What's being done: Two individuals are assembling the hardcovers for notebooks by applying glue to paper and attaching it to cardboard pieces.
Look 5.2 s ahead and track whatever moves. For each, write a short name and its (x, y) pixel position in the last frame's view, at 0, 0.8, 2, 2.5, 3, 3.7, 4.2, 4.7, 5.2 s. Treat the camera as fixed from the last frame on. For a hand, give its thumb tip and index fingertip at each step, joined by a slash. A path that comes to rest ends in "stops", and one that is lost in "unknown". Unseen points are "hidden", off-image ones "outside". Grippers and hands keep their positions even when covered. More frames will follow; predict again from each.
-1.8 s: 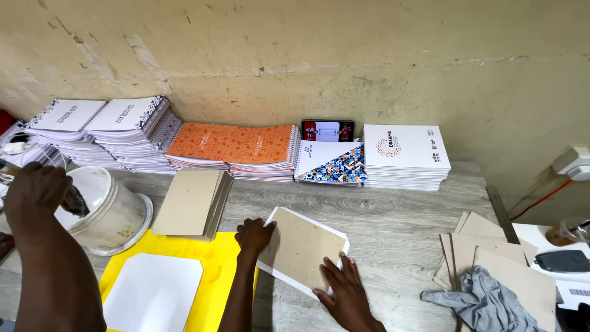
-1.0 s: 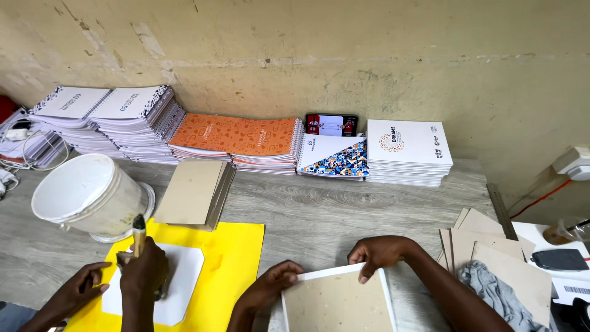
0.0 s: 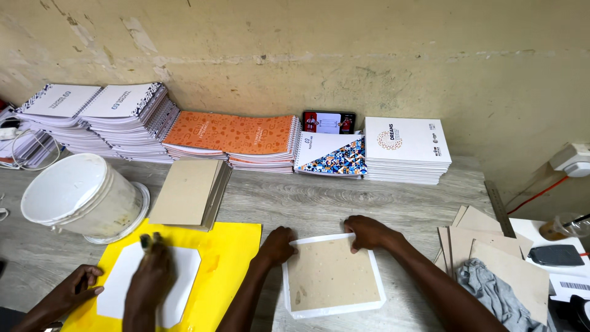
cardboard notebook cover with white paper edges: (333, 274) (327, 274) (329, 272) (330, 281) (333, 284) (328, 291) (296, 214) (313, 235) (332, 267)
left hand: (293, 249)/(292, 242) (331, 255)/(322, 237) (337, 262)/(324, 242) (334, 259)/(324, 247) (336, 265)/(306, 246) (312, 250)/(311, 257) (312, 245)/(312, 256) (307, 265)/(328, 283) (288, 265)/(285, 243)
right hand: (354, 252)/(350, 236) (344, 248)/(344, 234) (350, 255)/(347, 250) (346, 266)/(351, 250) (337, 268)/(347, 244) (346, 298)/(355, 270) (329, 289)/(328, 283) (353, 266)/(351, 292) (383, 286)/(382, 304)

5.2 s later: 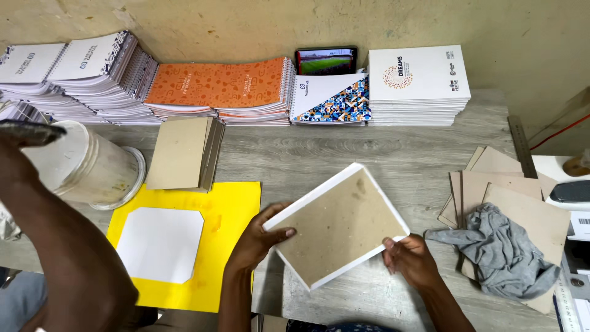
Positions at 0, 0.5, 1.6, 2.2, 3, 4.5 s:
cardboard notebook cover with white paper edges: (336, 225) (341, 256) (340, 248) (337, 239) stops
left hand: (288, 227)/(285, 204) (313, 251)/(315, 252) (314, 229)/(316, 215) (301, 219)/(303, 210) (334, 222)/(331, 202) (338, 229)/(316, 213)
right hand: (389, 241)/(388, 258) (375, 241)/(369, 217) (364, 227)/(362, 217) (361, 220)/(363, 204) (351, 235)/(363, 205) (341, 226)/(344, 205)

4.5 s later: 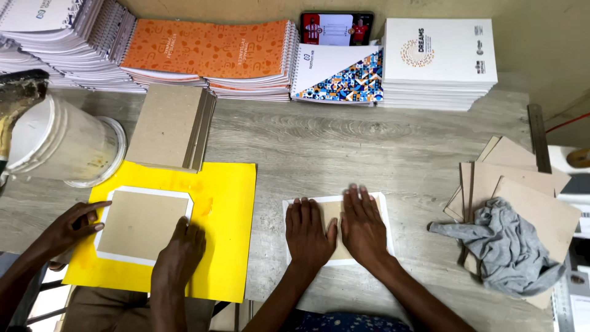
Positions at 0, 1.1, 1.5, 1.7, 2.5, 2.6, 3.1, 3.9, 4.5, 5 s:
cardboard notebook cover with white paper edges: (337, 230) (337, 230) (336, 230) (337, 230) (336, 236) (338, 238) (342, 239) (330, 221) (342, 238) (346, 238)
left hand: (337, 220)/(314, 202) (339, 218)/(330, 198) (336, 217)/(328, 201) (338, 224)/(326, 201) (333, 234)/(298, 211) (331, 234)/(301, 211) (338, 217)/(319, 201) (308, 227)/(298, 205) (364, 200)/(368, 198) (373, 205)/(375, 204)
right hand: (339, 216)/(344, 193) (344, 224)/(360, 193) (345, 229)/(362, 200) (339, 225)/(348, 198) (337, 226)/(347, 199) (339, 226)/(348, 198) (341, 227)/(352, 200) (368, 196)/(355, 191) (373, 204)/(363, 207) (379, 202)/(376, 207)

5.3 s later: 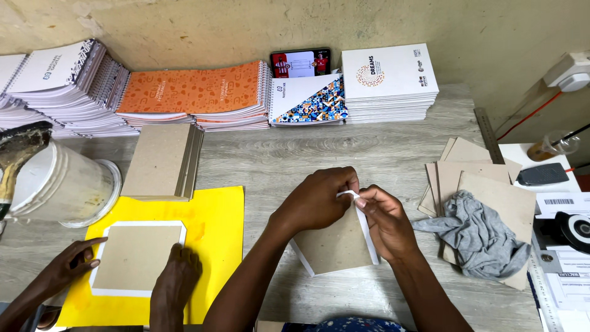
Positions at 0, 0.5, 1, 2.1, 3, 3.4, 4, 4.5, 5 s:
cardboard notebook cover with white paper edges: (330, 232) (331, 232) (336, 236) (333, 239) (335, 246) (331, 253) (318, 253) (309, 259) (305, 266)
left hand: (349, 196)/(351, 195) (353, 197)/(358, 200) (363, 196)/(356, 201) (357, 190)/(352, 203) (304, 227)/(302, 242) (312, 225)/(312, 238) (305, 222)/(301, 239) (296, 223)/(307, 227) (294, 224)/(303, 237)
right hand: (360, 200)/(358, 202) (365, 205)/(367, 206) (365, 205)/(368, 206) (365, 202)/(365, 210) (365, 195)/(357, 209) (303, 229)/(305, 226) (300, 219)/(305, 223) (290, 224)/(297, 226) (295, 222)/(302, 225)

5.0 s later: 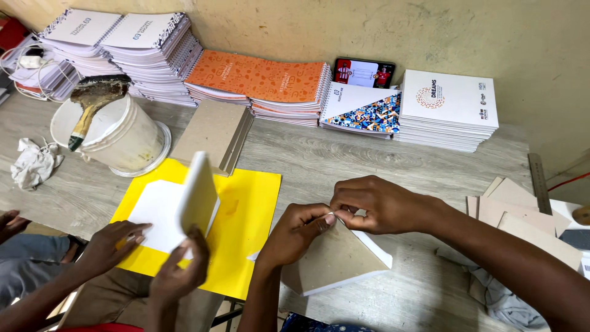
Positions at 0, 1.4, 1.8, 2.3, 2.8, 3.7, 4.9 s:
cardboard notebook cover with white paper edges: (336, 255) (332, 252) (332, 250) (339, 239) (342, 239) (345, 236) (338, 250)
left hand: (332, 214)/(338, 228) (296, 203)/(311, 204) (303, 202)/(309, 202) (307, 200)/(307, 195) (331, 216)/(318, 202) (337, 220)/(341, 200) (354, 206)/(343, 197)
right hand: (335, 211)/(341, 216) (367, 205)/(359, 206) (359, 203)/(355, 204) (357, 190)/(353, 190) (351, 210)/(354, 194) (340, 216)/(347, 202) (362, 252)/(370, 235)

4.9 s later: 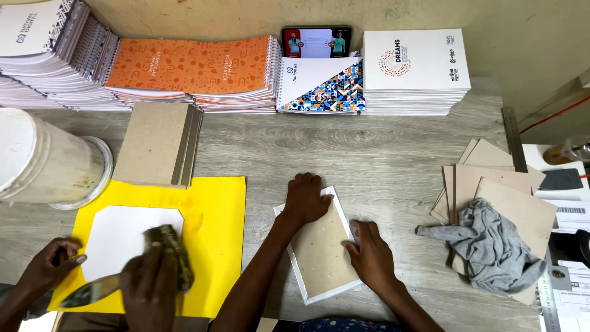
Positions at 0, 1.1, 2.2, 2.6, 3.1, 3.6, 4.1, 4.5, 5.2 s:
cardboard notebook cover with white paper edges: (321, 245) (329, 264) (334, 266) (337, 265) (333, 271) (340, 267) (345, 267) (346, 268) (345, 279)
left hand: (331, 196)/(319, 186) (341, 209)/(350, 204) (352, 221)/(351, 219) (358, 215)/(354, 216) (360, 230)/(360, 225) (359, 236)/(358, 229) (362, 226)/(362, 229) (368, 236)/(371, 233) (363, 247)/(365, 234)
right hand: (345, 244)/(351, 224) (354, 219)/(348, 215) (355, 225)/(348, 222) (357, 222)/(351, 219) (359, 226)/(352, 222) (360, 228)/(353, 223) (364, 232)/(356, 230) (365, 237)/(359, 236) (362, 246)/(359, 240)

